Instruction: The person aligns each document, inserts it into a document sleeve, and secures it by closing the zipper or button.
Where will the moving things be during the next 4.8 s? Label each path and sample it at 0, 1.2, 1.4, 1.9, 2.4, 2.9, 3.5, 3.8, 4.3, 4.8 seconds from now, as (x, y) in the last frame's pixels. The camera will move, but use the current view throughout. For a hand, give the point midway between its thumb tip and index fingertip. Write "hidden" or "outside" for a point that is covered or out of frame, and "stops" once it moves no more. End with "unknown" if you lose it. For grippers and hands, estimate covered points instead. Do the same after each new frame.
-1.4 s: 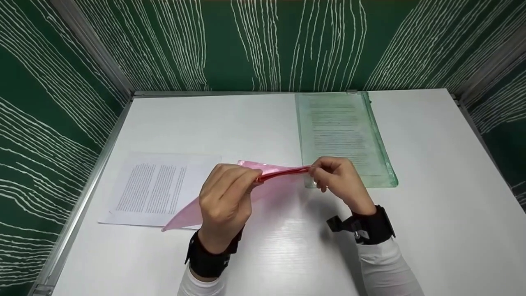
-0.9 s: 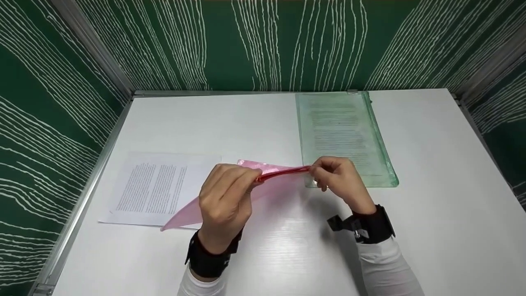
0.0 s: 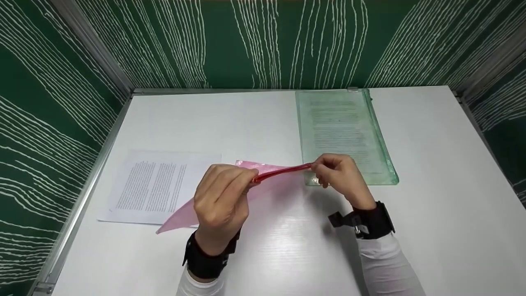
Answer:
left hand: (270, 173) (266, 173) (265, 173) (258, 171) (258, 172) (256, 173) (258, 174) (254, 175) (252, 174) (263, 174)
right hand: (324, 169) (327, 168) (327, 167) (327, 167) (328, 167) (330, 167) (329, 168) (331, 167) (333, 167) (336, 171)

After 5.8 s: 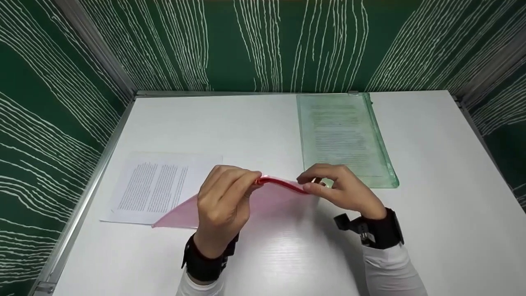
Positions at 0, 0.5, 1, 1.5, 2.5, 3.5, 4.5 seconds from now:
pink mesh zipper document sleeve: (252, 200) (261, 204) (265, 200) (281, 169) (292, 154) (286, 149) (267, 174)
left hand: (274, 177) (282, 178) (281, 172) (238, 151) (250, 155) (246, 163) (233, 203)
right hand: (312, 184) (306, 195) (312, 183) (343, 161) (351, 152) (343, 160) (317, 168)

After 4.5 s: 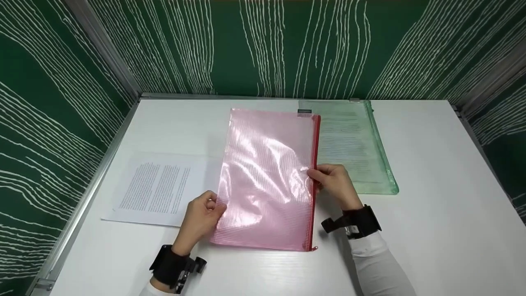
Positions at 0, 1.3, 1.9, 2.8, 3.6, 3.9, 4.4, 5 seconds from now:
stapled white printed document: (162, 188) (162, 188) (162, 188) (156, 189) (174, 186) (221, 184) (259, 172) (289, 143)
left hand: (233, 205) (231, 193) (206, 209) (205, 208) (206, 207) (225, 209) (245, 208) (256, 154)
right hand: (318, 173) (316, 170) (280, 170) (235, 170) (247, 155) (265, 154) (297, 160) (337, 144)

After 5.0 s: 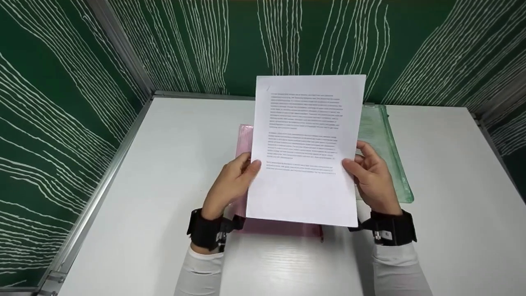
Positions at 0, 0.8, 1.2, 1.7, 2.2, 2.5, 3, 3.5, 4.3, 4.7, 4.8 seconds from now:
pink mesh zipper document sleeve: (278, 178) (278, 178) (278, 178) (278, 178) (278, 178) (274, 178) (272, 177) (258, 173) (249, 164) (248, 160) (247, 158)
stapled white printed document: (306, 148) (313, 146) (314, 149) (323, 152) (362, 133) (364, 133) (366, 134) (365, 134) (359, 150) (350, 167) (348, 171)
left hand: (269, 156) (277, 156) (279, 156) (283, 161) (303, 192) (326, 215) (325, 210) (298, 208) (278, 199) (267, 183) (267, 181)
right hand: (353, 150) (356, 157) (358, 159) (371, 157) (400, 149) (401, 148) (402, 150) (402, 149) (406, 153) (398, 161) (395, 163)

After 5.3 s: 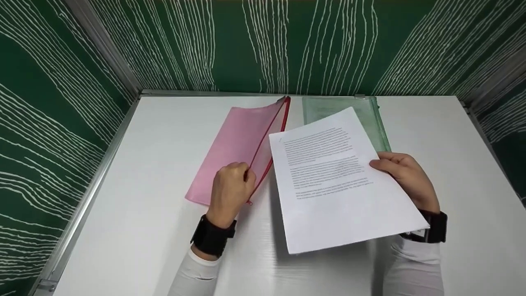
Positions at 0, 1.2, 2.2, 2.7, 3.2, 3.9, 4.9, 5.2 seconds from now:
pink mesh zipper document sleeve: (239, 152) (250, 160) (255, 161) (255, 162) (254, 161) (255, 161) (251, 156) (249, 158)
stapled white printed document: (333, 179) (335, 170) (328, 161) (327, 160) (327, 162) (325, 160) (315, 158) (307, 160)
left hand: (257, 175) (268, 184) (286, 196) (277, 199) (280, 204) (280, 199) (277, 179) (277, 179)
right hand: (374, 159) (378, 154) (376, 150) (378, 148) (375, 147) (375, 146) (365, 150) (355, 152)

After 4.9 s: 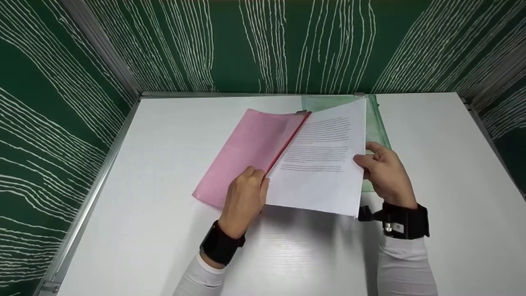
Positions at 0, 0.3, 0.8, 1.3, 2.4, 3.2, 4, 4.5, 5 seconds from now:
pink mesh zipper document sleeve: (250, 156) (248, 158) (243, 160) (246, 161) (261, 159) (264, 159) (268, 161) (270, 161) (271, 163)
stapled white printed document: (314, 157) (306, 160) (301, 161) (298, 161) (286, 160) (280, 159) (276, 161) stops
left hand: (276, 179) (276, 179) (275, 178) (281, 178) (287, 178) (292, 179) (295, 179) stops
right hand: (364, 148) (353, 151) (344, 155) (338, 156) (329, 158) (327, 158) (322, 159) (320, 161) (319, 164)

